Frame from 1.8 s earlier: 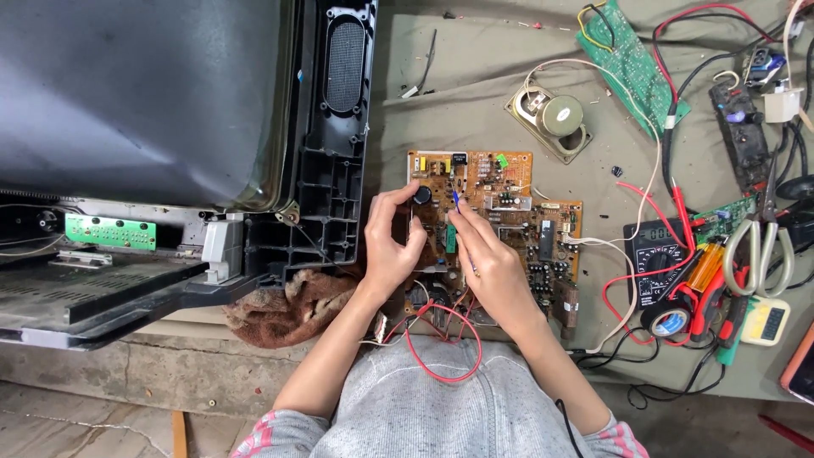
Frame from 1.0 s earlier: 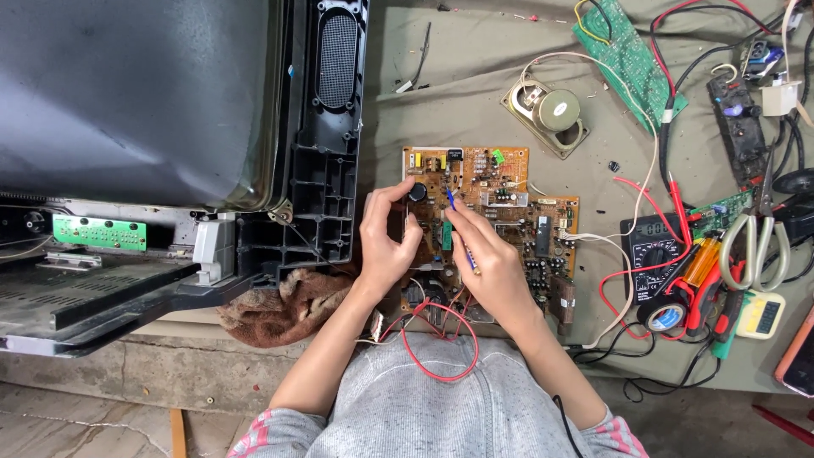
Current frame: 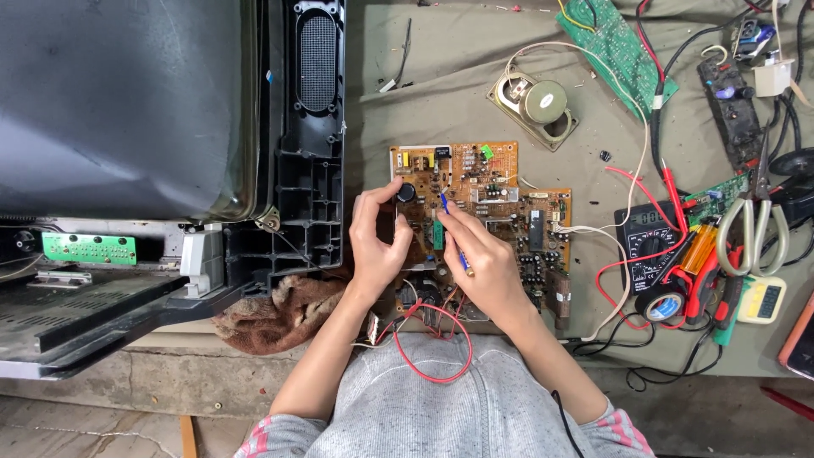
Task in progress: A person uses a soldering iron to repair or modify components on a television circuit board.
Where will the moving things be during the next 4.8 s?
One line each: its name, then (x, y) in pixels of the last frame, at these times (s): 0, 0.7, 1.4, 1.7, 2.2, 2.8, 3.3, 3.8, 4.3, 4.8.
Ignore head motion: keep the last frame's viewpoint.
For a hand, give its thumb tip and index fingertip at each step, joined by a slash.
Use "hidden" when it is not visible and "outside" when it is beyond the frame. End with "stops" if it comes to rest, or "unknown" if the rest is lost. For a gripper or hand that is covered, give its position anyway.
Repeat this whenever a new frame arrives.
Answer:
blue pen-like tool with gold end cap: (455, 235) (457, 227) (460, 220) (460, 218) (456, 217) (462, 227) (462, 242) stops
right hand: (449, 235)/(437, 215) (450, 227)/(436, 210) (453, 221)/(444, 206) (452, 221)/(447, 211) (450, 219)/(443, 211) (452, 228)/(446, 220) (455, 242)/(448, 234) stops

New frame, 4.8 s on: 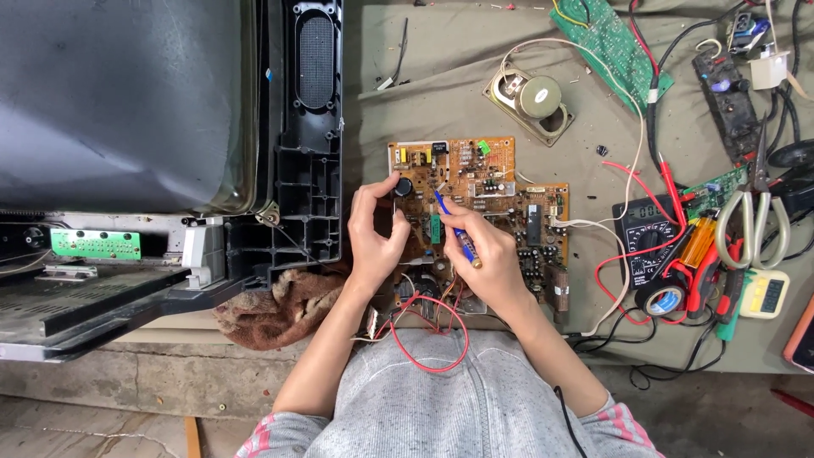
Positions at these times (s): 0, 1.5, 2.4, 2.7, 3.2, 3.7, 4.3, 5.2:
blue pen-like tool with gold end cap: (457, 229) (452, 232) (452, 234) (453, 234) (451, 231) (451, 231) (437, 225) (439, 224)
right hand: (450, 229)/(442, 221) (444, 232)/(435, 224) (444, 234)/(437, 227) (444, 235)/(437, 227) (442, 231)/(434, 223) (444, 229)/(436, 221) (430, 228)/(419, 215) (436, 225)/(423, 218)

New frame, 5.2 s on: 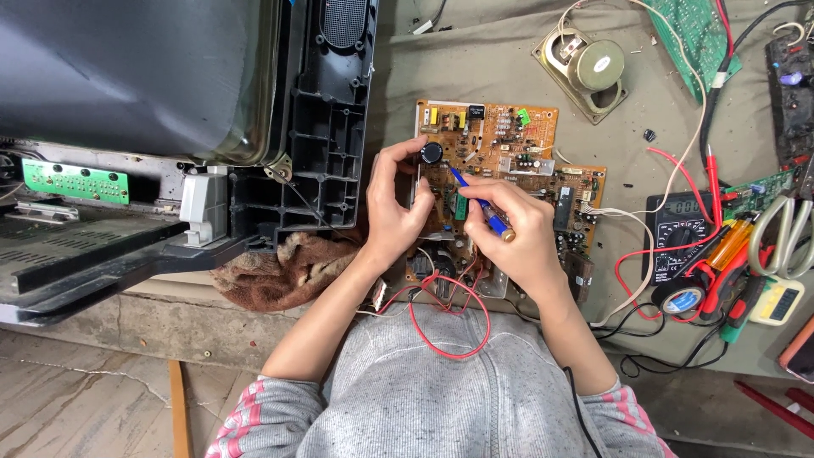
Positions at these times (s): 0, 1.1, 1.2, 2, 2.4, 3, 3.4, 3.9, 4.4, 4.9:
blue pen-like tool with gold end cap: (480, 202) (476, 203) (477, 205) (476, 202) (478, 201) (471, 208) (459, 210) (455, 212) stops
right hand: (475, 203)/(462, 194) (469, 205)/(456, 194) (470, 206)/(457, 193) (467, 201)/(454, 189) (472, 200)/(459, 188) (459, 207)/(450, 196) (449, 208)/(440, 198) (445, 208)/(436, 198) stops

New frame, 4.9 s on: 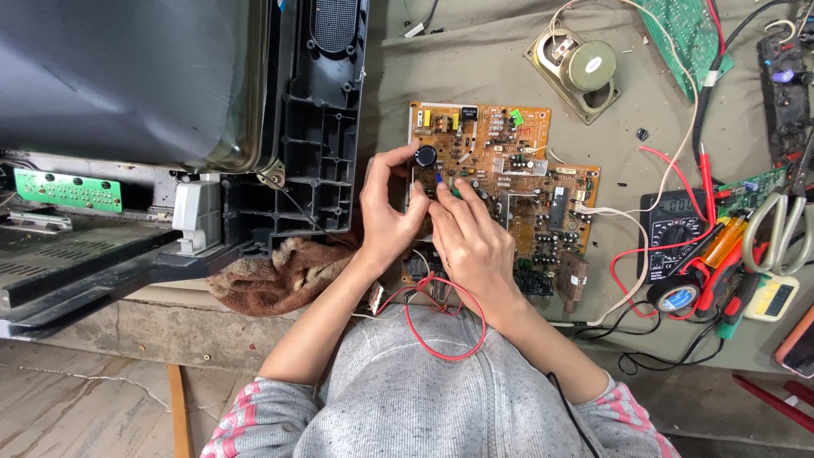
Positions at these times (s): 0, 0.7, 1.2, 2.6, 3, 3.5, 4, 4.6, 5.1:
blue pen-like tool with gold end cap: (444, 219) (445, 231) (442, 227) (553, 230) (553, 238) (545, 245) (498, 231) stops
left hand: (418, 185)/(415, 150) (418, 185)/(414, 147) (418, 185)/(414, 147) (423, 181)/(419, 150) (437, 206)/(433, 181) (452, 237)/(457, 224) (428, 238)/(459, 227) (428, 233)/(459, 225) (428, 229)/(459, 224)
right hand: (436, 214)/(432, 208) (437, 227)/(431, 219) (433, 225)/(430, 217) (541, 227)/(537, 215) (540, 239)/(544, 220) (535, 243)/(532, 224) (490, 229)/(482, 217) stops

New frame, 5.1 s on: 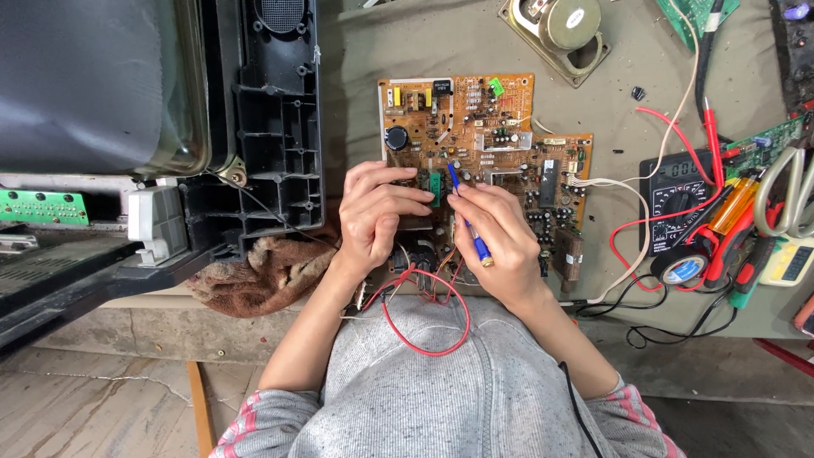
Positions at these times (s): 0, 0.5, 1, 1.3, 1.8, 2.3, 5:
right hand: (459, 213)/(449, 200) (459, 215)/(448, 203) (458, 216)/(447, 203) (459, 216)/(445, 202) (462, 210)/(450, 196) (460, 216)/(446, 201) (466, 225)/(452, 217)

